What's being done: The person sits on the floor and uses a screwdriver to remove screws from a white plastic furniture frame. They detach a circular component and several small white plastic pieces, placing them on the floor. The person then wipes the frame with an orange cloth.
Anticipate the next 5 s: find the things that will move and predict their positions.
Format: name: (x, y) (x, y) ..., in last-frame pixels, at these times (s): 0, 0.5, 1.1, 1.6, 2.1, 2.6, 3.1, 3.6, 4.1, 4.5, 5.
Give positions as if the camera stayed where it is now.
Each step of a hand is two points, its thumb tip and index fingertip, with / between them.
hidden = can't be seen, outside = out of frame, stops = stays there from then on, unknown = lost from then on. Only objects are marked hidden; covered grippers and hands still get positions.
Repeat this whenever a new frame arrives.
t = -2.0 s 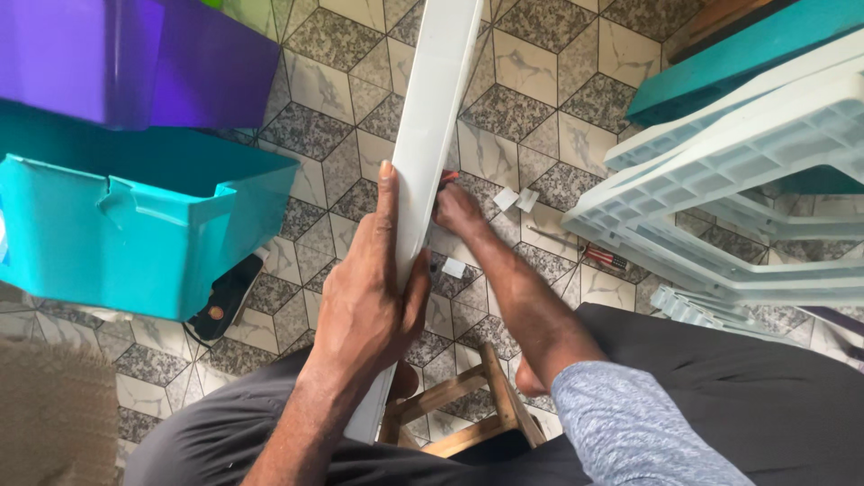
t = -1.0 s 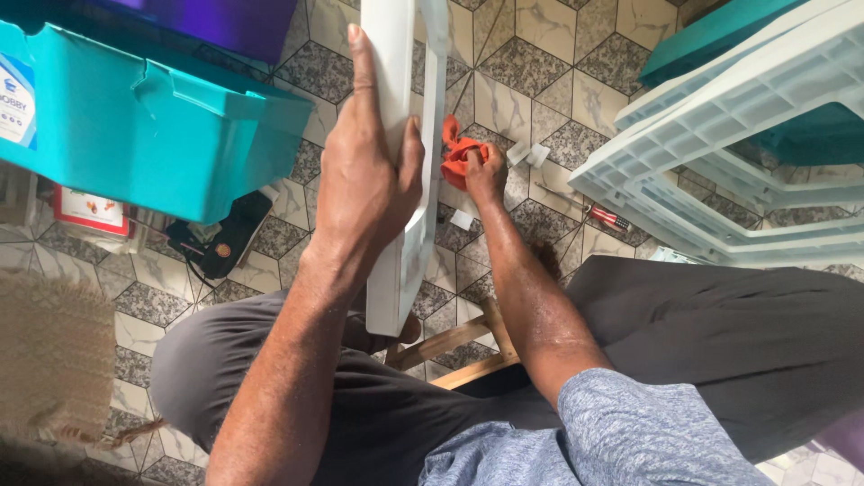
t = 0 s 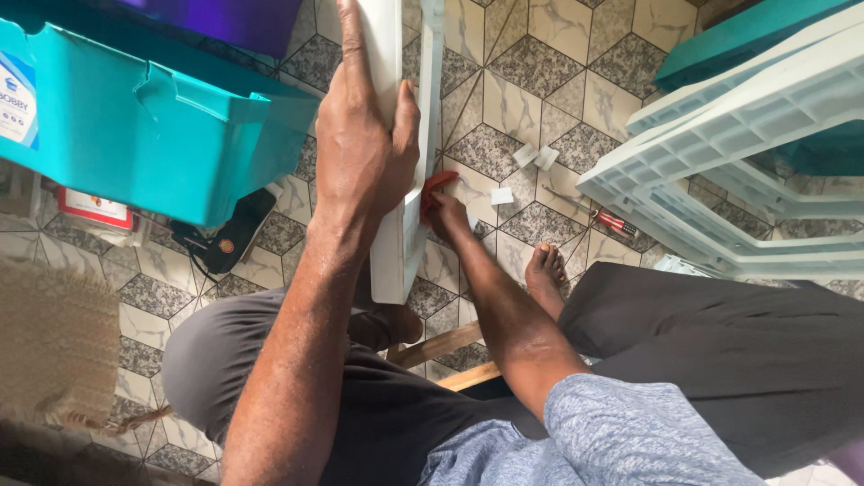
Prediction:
white plastic furniture frame: (387, 78) (375, 85) (386, 90) (386, 87) (378, 90) stops
orange cloth: (435, 193) (422, 222) (420, 211) (424, 220) (410, 207) (412, 218) (413, 223) (407, 218) (405, 237) (405, 233) (396, 234)
right hand: (429, 200)/(423, 202) (426, 201)/(424, 207) (422, 206)/(421, 187) (423, 225)/(427, 214) (411, 218)/(417, 200) (409, 233)/(410, 219) (421, 234)/(415, 217) (401, 240)/(392, 217) (398, 249)/(394, 237) (416, 239)/(404, 217) (386, 242)/(389, 220)

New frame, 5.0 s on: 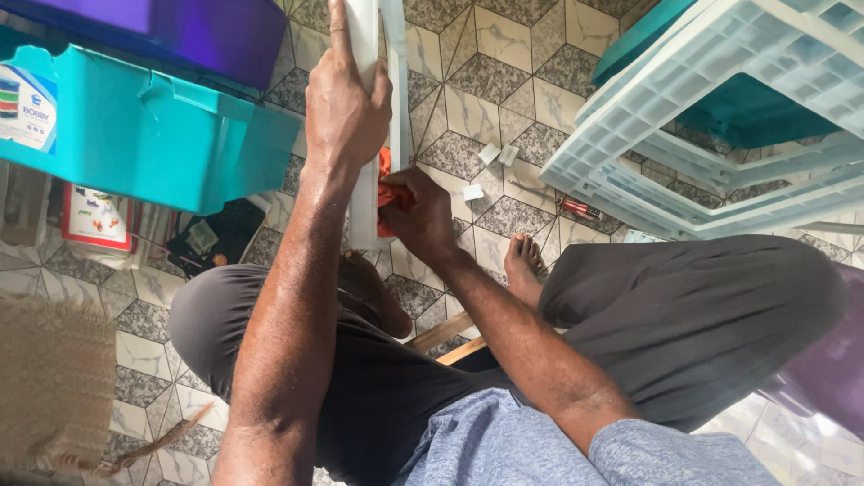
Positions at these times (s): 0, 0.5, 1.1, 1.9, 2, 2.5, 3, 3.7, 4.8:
orange cloth: (389, 193) (392, 222) (397, 224) (401, 218) (405, 211) (398, 219) (403, 212) (402, 211) (407, 221)
right hand: (380, 201)/(382, 180) (385, 236)/(378, 216) (408, 236)/(404, 231) (409, 223)/(410, 227) (407, 221)/(407, 221) (393, 224)/(391, 218) (391, 228)/(389, 224) (399, 217)/(399, 209) (405, 229)/(395, 225)

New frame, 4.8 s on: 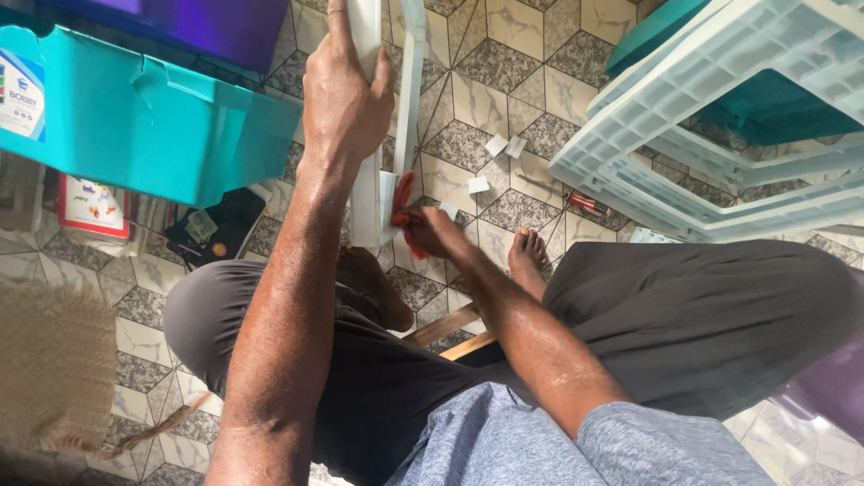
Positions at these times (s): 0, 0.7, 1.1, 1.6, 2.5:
white plastic furniture frame: (369, 51) (372, 48) (377, 40) (378, 21) (373, 37)
orange cloth: (406, 213) (411, 197) (422, 187) (416, 182) (410, 211)
right hand: (405, 221)/(394, 217) (413, 193)/(408, 210) (430, 177)/(423, 175) (412, 170)/(410, 160) (417, 206)/(406, 201)

